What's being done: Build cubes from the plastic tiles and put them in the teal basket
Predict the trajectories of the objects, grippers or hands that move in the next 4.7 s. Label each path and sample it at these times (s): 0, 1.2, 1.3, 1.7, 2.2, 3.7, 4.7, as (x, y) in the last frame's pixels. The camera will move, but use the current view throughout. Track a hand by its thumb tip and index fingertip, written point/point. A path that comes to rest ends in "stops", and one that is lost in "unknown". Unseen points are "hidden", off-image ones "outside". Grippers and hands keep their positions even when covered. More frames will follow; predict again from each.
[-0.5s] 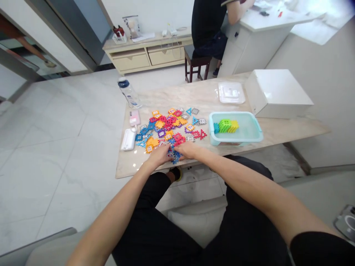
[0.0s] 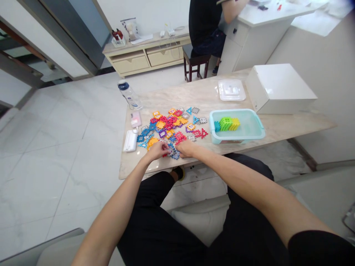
blue square window tile: (171, 150) (170, 135) (170, 136) (168, 147) (168, 147) (178, 133) (189, 128)
left hand: (171, 153)/(167, 150) (166, 131)/(170, 139) (169, 133)/(168, 138) (164, 142)/(159, 145) (163, 141)/(161, 146) (175, 133)/(175, 136) (191, 135)/(185, 126)
right hand: (181, 154)/(179, 151) (176, 137)/(177, 136) (175, 139)/(176, 139) (187, 154)/(182, 150) (191, 156)/(181, 145) (179, 140)/(175, 129) (188, 137)/(183, 121)

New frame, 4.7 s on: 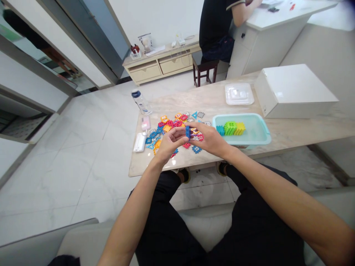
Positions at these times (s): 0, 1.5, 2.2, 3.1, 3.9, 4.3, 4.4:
blue square window tile: (196, 149) (196, 149) (181, 155) (192, 153) stops
blue square window tile: hidden hidden (192, 154) (200, 151) stops
blue square window tile: (188, 132) (174, 152) hidden (179, 151) stops
left hand: (189, 138)/(186, 130) (174, 156)/(173, 153) (180, 161)/(181, 151) (181, 155)/(181, 150) (177, 153)/(178, 149) (174, 153)/(175, 151) (173, 152)/(174, 149)

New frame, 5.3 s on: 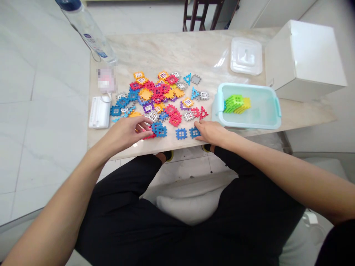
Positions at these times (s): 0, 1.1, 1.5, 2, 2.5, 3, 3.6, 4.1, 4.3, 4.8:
left hand: (155, 133)/(152, 127) (148, 138)/(150, 132) (152, 136)/(152, 123) (159, 134)/(160, 126) (163, 132)/(164, 125) (158, 120)/(158, 119) (178, 139)/(177, 127) (180, 137)/(179, 133) (180, 137)/(178, 135) (180, 139)/(180, 129)
right hand: (197, 138)/(198, 128) (216, 163)/(211, 153) (217, 154)/(212, 143) (206, 152)/(205, 142) (202, 149)/(201, 140) (192, 142)/(191, 133) (193, 136)/(192, 126) (194, 130)/(193, 122) (196, 130)/(195, 123) (197, 137)/(194, 126)

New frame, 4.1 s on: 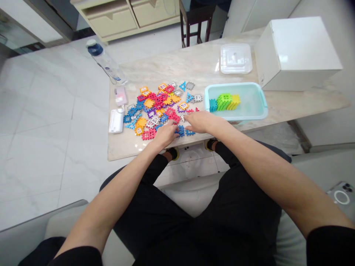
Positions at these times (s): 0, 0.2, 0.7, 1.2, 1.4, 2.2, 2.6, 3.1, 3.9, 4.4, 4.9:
blue square window tile: (160, 129) (160, 129) (160, 129) (160, 129) (160, 129) (160, 129) (162, 129) (162, 128) (176, 122) (172, 118) (190, 129)
left hand: (178, 135)/(178, 132) (178, 136)/(177, 134) (178, 137)/(178, 129) (179, 137)/(181, 125) (180, 136)/(183, 124) (186, 135)/(188, 124) (162, 131)/(162, 127) (162, 134)/(159, 128) (176, 126)/(175, 122) (173, 119)/(171, 123) (166, 113)/(167, 118)
right hand: (187, 127)/(187, 122) (189, 127)/(189, 122) (194, 135)/(190, 125) (191, 135)/(188, 126) (191, 135)/(186, 124) (194, 131)/(194, 126) (194, 132)/(195, 128) (194, 131)/(195, 128) (176, 127)/(174, 122) (173, 127)/(167, 112) (192, 134)/(187, 126)

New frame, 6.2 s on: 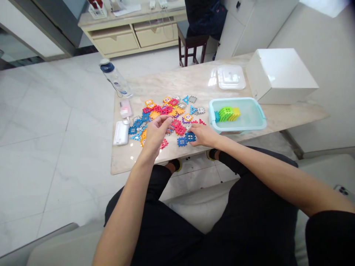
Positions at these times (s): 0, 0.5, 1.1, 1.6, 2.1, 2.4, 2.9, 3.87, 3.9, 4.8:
blue square window tile: (191, 137) (188, 126) (188, 128) (187, 134) (186, 135) (185, 133) (184, 132) (186, 134) (186, 135) (188, 129)
blue square window tile: (191, 137) (186, 125) (186, 128) (185, 133) (184, 134) (183, 133) (183, 132) (184, 134) (184, 134) (186, 129)
left hand: (174, 118)/(173, 119) (185, 127)/(186, 127) (187, 134)/(186, 129) (187, 134)/(190, 131) (187, 133)/(188, 129) (186, 132)/(186, 126) (184, 130)/(183, 123) (189, 135)/(184, 126) (189, 135)/(184, 126) (193, 131)/(186, 129)
right hand: (190, 143)/(189, 135) (188, 133)/(184, 118) (186, 135)/(180, 121) (184, 143)/(179, 126) (186, 143)/(180, 126) (186, 142)/(180, 125) (186, 141)/(180, 126) (183, 144)/(178, 126) (183, 144)/(178, 126) (186, 135)/(183, 124)

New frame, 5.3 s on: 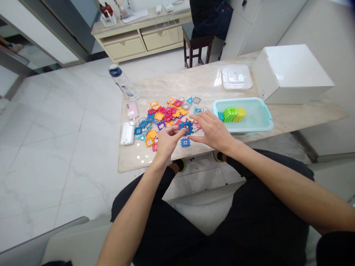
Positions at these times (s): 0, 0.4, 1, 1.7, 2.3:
blue square window tile: (187, 129) (189, 130) (189, 131) (190, 132) (194, 138)
blue square window tile: (184, 128) (187, 129) (187, 130) (188, 131) (194, 138)
left hand: (188, 128)/(182, 130) (191, 131)/(185, 130) (192, 131)/(185, 131) (192, 132)/(187, 132) (159, 116)/(166, 120)
right hand: (188, 137)/(186, 118) (189, 137)/(186, 125) (189, 138)/(185, 125) (190, 138)/(186, 128) (195, 143)/(192, 135)

